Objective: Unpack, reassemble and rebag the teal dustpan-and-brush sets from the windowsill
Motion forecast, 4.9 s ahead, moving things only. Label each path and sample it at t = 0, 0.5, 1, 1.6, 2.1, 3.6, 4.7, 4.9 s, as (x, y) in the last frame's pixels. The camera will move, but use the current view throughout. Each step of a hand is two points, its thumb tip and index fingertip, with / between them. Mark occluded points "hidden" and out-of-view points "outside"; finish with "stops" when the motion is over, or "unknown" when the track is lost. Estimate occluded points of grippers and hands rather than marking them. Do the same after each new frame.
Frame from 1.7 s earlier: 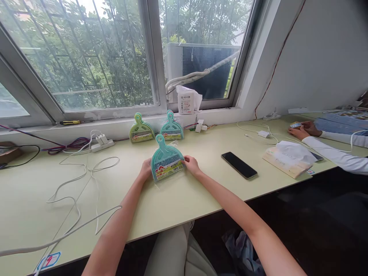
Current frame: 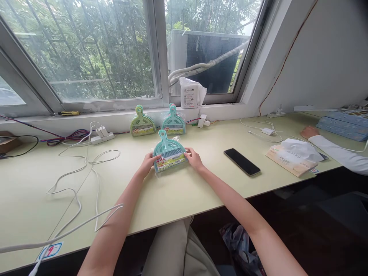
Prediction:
teal dustpan: (169, 152) (168, 150) (168, 148) (172, 148) (173, 148) (170, 162) (177, 150) (175, 151)
teal hand brush with blue bristles: (168, 149) (166, 147) (166, 146) (170, 146) (171, 146) (167, 161) (174, 148) (174, 149)
colorful paper label card: (171, 160) (170, 158) (170, 156) (176, 155) (178, 155) (178, 164) (182, 154) (182, 155)
clear plastic bag: (170, 153) (168, 152) (168, 150) (172, 149) (173, 150) (150, 156) (108, 159) (108, 159)
left hand: (163, 155)/(162, 155) (162, 154)/(160, 154) (161, 152)/(158, 153) (167, 153)/(165, 151) (168, 153)/(167, 151) (150, 151)/(149, 150) (166, 153)/(169, 152) (164, 154)/(168, 153)
right hand: (185, 153)/(184, 150) (176, 160)/(176, 165) (179, 154)/(177, 158) (180, 154)/(180, 152) (182, 154)/(183, 151) (182, 159)/(180, 154) (187, 153)/(187, 150) (186, 154)/(186, 152)

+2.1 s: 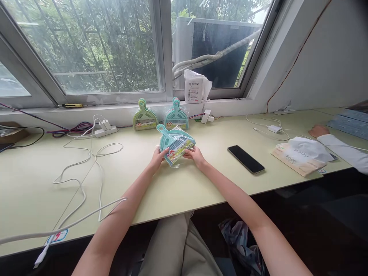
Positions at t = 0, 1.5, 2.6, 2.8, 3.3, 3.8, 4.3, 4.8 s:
teal dustpan: (175, 143) (172, 157) (179, 145) (178, 147) (177, 153) (180, 156) (180, 160) (166, 158)
teal hand brush with blue bristles: (174, 141) (169, 156) (177, 143) (176, 144) (176, 150) (179, 153) (179, 154) (200, 147)
colorful paper label card: (180, 150) (180, 159) (185, 149) (185, 150) (209, 140) (218, 144) stops
clear plastic bag: (175, 145) (153, 151) (111, 152) stops
left hand: (170, 147)/(169, 146) (152, 145)/(151, 144) (168, 148)/(171, 147) (167, 149)/(170, 148) (167, 150)/(169, 149) (172, 152)/(174, 152) (171, 152)/(174, 151) (155, 151)/(158, 149)
right hand: (184, 149)/(186, 146) (184, 155)/(182, 149) (189, 148)/(190, 145) (189, 149)/(188, 148) (211, 141)/(202, 142) (188, 147)/(185, 148) (181, 148)/(181, 151) (201, 140)/(199, 144)

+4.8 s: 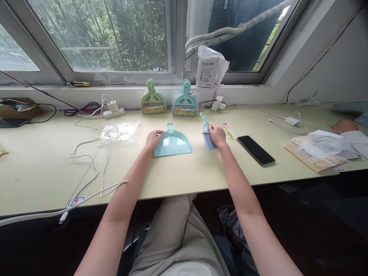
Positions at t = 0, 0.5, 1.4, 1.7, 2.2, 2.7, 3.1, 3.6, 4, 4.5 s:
teal dustpan: (173, 143) (171, 143) (171, 143) (171, 143) (173, 142) (196, 143) stops
teal hand brush with blue bristles: (208, 134) (205, 141) (205, 141) (206, 142) (205, 142) (195, 140) stops
left hand: (162, 135)/(165, 134) (156, 133)/(159, 130) (154, 136)/(157, 130) (159, 133)/(158, 130) (160, 136)/(160, 137) (187, 147)/(183, 149) (174, 142)/(178, 134) (177, 144)/(182, 140) (177, 143)/(185, 142) (177, 145)/(185, 144)
right hand: (210, 127)/(208, 131) (210, 130)/(208, 132) (209, 131)/(207, 132) (202, 138)/(203, 133) (203, 138)/(203, 133) (196, 139)/(195, 136) (190, 140)/(189, 139) stops

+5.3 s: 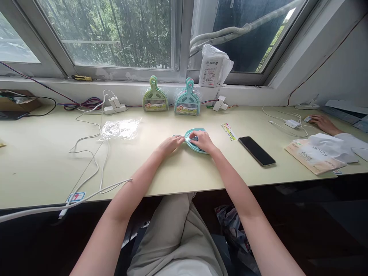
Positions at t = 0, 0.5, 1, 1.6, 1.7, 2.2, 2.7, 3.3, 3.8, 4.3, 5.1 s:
teal dustpan: (195, 141) (194, 145) (190, 138) (172, 128) (171, 129) (172, 128) (174, 130) (178, 132) (182, 133) stops
teal hand brush with blue bristles: (194, 140) (193, 141) (190, 134) (171, 126) (170, 125) (171, 126) (172, 128) (177, 128) (181, 129) stops
colorful paper label card: (229, 132) (229, 132) (229, 132) (200, 131) (201, 131) (207, 134) (208, 133) (192, 130) (185, 138) stops
left hand: (178, 143)/(185, 142) (178, 131)/(176, 119) (186, 136)/(183, 130) (166, 128)/(164, 123) stops
right hand: (191, 140)/(190, 139) (190, 138)/(191, 135) (202, 126)/(201, 125) (207, 135)/(203, 132) (209, 134)/(209, 130) (214, 136)/(217, 130) (215, 135)/(217, 130) (199, 133)/(195, 131) (190, 137)/(195, 136) (189, 139)/(195, 137) (192, 138)/(194, 138)

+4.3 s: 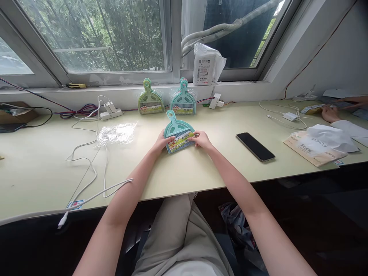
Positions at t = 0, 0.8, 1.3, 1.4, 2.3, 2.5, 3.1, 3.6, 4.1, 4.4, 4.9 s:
teal dustpan: (179, 134) (178, 133) (178, 130) (179, 130) stops
colorful paper label card: (182, 140) (181, 139) (181, 137) (182, 137) (181, 136) (183, 134) stops
right hand: (186, 139)/(192, 137) (189, 138)/(191, 138) (192, 131)/(199, 124) (191, 132)/(193, 128) (191, 128)/(190, 128) (188, 129)/(186, 129) (186, 133)/(185, 131) stops

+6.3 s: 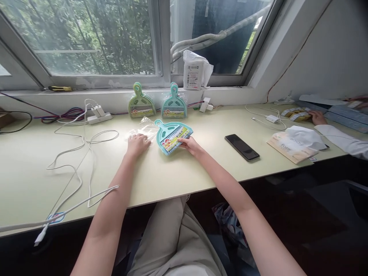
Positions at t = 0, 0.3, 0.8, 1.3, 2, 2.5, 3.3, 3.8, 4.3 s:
teal dustpan: (173, 136) (168, 143) (169, 141) (173, 135) (173, 130) (176, 127) stops
teal hand brush with blue bristles: (170, 134) (165, 141) (167, 139) (170, 132) (171, 127) (175, 124) stops
colorful paper label card: (177, 140) (174, 146) (174, 145) (176, 138) (177, 136) (179, 132) stops
clear plastic bag: (143, 132) (140, 134) (149, 127) (159, 123) (162, 111) (163, 113) (162, 111) (159, 112) (166, 112)
left hand: (150, 141)/(149, 139) (142, 134)/(142, 135) (148, 133)/(151, 129) (161, 134)/(165, 131) (156, 126)/(162, 124) (163, 130)/(167, 126) (162, 129)/(171, 129) (163, 130)/(171, 129) (171, 134)/(173, 129)
right hand: (177, 140)/(178, 137) (174, 144)/(174, 141) (175, 143)/(175, 139) (177, 139)/(177, 136) (178, 136)/(177, 133) (181, 134)/(182, 130) stops

